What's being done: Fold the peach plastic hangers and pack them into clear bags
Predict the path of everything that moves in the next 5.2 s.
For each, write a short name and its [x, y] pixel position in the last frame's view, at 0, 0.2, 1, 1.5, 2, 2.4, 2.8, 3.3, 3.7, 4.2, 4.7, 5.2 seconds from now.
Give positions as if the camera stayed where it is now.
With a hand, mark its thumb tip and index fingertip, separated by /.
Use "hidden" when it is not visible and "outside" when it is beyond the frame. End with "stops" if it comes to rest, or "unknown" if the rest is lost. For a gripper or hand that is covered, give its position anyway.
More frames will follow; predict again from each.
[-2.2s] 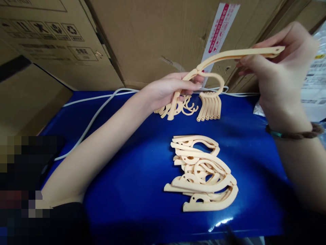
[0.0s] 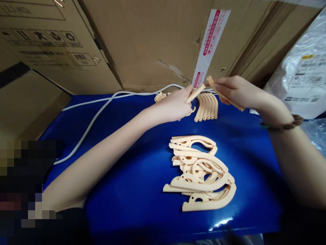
peach folding plastic hanger: [195, 95] [196, 96] [202, 118] [204, 117] [202, 105] [200, 92] [212, 71] [244, 86] [238, 91] [212, 69] [198, 79] [223, 84]
peach hanger arm piece: [223, 94] [224, 95] [218, 106] [219, 107] [222, 109] stops
peach hanger hook: hidden hidden hidden hidden hidden hidden hidden [188, 92] [184, 101] [185, 107] stops
left hand: [189, 110]/[195, 100] [190, 107]/[194, 104] [191, 119]/[201, 115] [193, 118]/[202, 116] [206, 79]/[197, 95] [195, 69]/[189, 85] [197, 71]/[192, 89] [187, 95]/[187, 101] [188, 100]/[187, 97] [192, 75]/[192, 86] [189, 76]/[193, 86] [174, 68]/[176, 80]
right hand: [213, 86]/[218, 97] [221, 94]/[226, 97] [210, 101]/[216, 93] [216, 104]/[217, 96] [212, 82]/[210, 95] [199, 79]/[198, 92] [214, 74]/[212, 74] [245, 54]/[232, 59] [242, 57]/[239, 54] [244, 62]/[239, 58] [208, 86]/[204, 92] [221, 78]/[215, 88]

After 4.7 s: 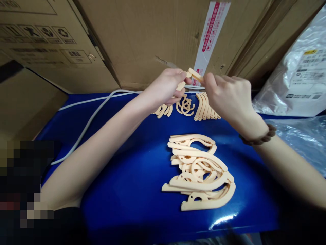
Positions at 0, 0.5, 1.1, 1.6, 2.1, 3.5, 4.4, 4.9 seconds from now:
peach folding plastic hanger: [196, 76] [222, 81] [232, 101] [225, 107] [224, 106] [227, 111] stops
peach folding plastic hanger: [202, 160] [202, 160] [202, 160] [202, 160] [202, 160] [203, 150] [220, 101] [249, 102]
peach hanger end piece: hidden hidden hidden hidden hidden hidden [178, 94] [163, 97]
left hand: [187, 73]/[191, 83] [172, 65]/[174, 77] [162, 94]/[157, 93] [176, 109]/[175, 95] [169, 106]/[171, 99] [176, 98]/[178, 92] [189, 76]/[186, 96] [167, 90]/[166, 100]
right hand: [207, 84]/[203, 90] [220, 75]/[214, 86] [233, 102]/[229, 99] [230, 109]/[222, 108] [230, 109]/[223, 104] [195, 136]/[194, 131] [201, 84]/[196, 91] [212, 77]/[205, 88]

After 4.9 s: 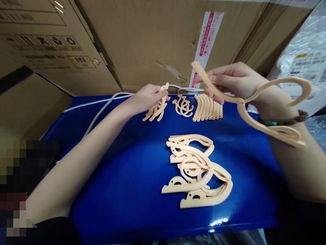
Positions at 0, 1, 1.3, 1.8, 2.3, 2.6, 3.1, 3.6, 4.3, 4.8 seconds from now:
peach folding plastic hanger: [243, 102] [254, 84] [251, 85] [247, 86] [245, 88] [237, 90] [196, 63] [186, 76] [178, 90] [177, 92]
peach hanger end piece: [162, 99] [156, 111] [154, 113] [156, 114] [158, 112] [161, 107] [158, 113] hidden hidden hidden
left hand: [167, 92]/[165, 101] [157, 110]/[152, 113] [159, 109]/[154, 112] [165, 108]/[150, 114] [169, 108]/[148, 105] [170, 109]/[153, 106] [178, 76]/[183, 95] [179, 96]/[187, 84] [184, 100]/[193, 94] [181, 108]/[189, 96]
right hand: [207, 79]/[201, 89] [242, 42]/[228, 40] [239, 43]/[226, 43] [240, 42]/[229, 43] [240, 40]/[229, 44] [242, 44]/[229, 46] [227, 56]/[244, 48] [194, 83]/[200, 71] [192, 88]/[190, 80] [195, 86]/[192, 88]

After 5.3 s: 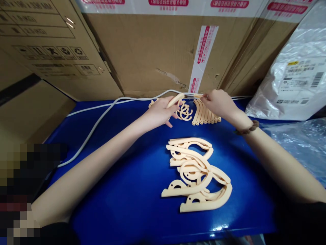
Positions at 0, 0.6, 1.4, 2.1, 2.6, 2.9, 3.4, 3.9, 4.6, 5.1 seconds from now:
peach folding plastic hanger: [175, 101] [174, 100] [171, 98] [177, 106] [186, 86] [185, 90] [216, 82] [222, 87] [208, 62] [184, 80]
peach hanger arm piece: [201, 97] [197, 110] stops
peach hanger hook: hidden hidden hidden hidden hidden hidden [185, 90] [183, 107] [183, 111] [183, 111]
left hand: [178, 107]/[183, 104] [177, 108]/[183, 103] [175, 106]/[179, 102] [181, 86]/[173, 101] [173, 88]/[173, 95] [175, 88]/[173, 102] [182, 92]/[182, 96] [183, 105]/[177, 112] [179, 90]/[184, 95] [169, 83]/[168, 91]
right hand: [203, 98]/[203, 100] [199, 103]/[199, 105] [199, 102]/[200, 104] [169, 103]/[175, 114] [195, 86]/[193, 85] [196, 93]/[193, 97] [210, 76]/[207, 85] [214, 68]/[208, 74] [222, 60]/[238, 48] [197, 82]/[194, 78]

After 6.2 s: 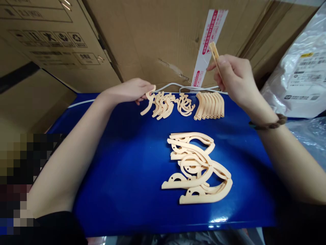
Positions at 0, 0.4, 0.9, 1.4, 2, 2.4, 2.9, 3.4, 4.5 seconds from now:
peach folding plastic hanger: [218, 63] [212, 79] [208, 104] [205, 102] [205, 103] stops
left hand: [158, 88]/[149, 96] [148, 98]/[148, 99] [152, 92]/[149, 95] [191, 115]/[194, 99] [197, 119]/[200, 113] [199, 118]/[201, 112] [199, 118]/[203, 111] [215, 109]/[204, 116] [190, 104]/[206, 90]
right hand: [217, 57]/[210, 73] [210, 78]/[212, 81] [212, 102]/[207, 101] [207, 104]/[206, 92] [215, 102]/[208, 101] [216, 101]/[209, 100] [216, 99]/[211, 100] [209, 97]/[205, 99] [214, 82]/[211, 84]

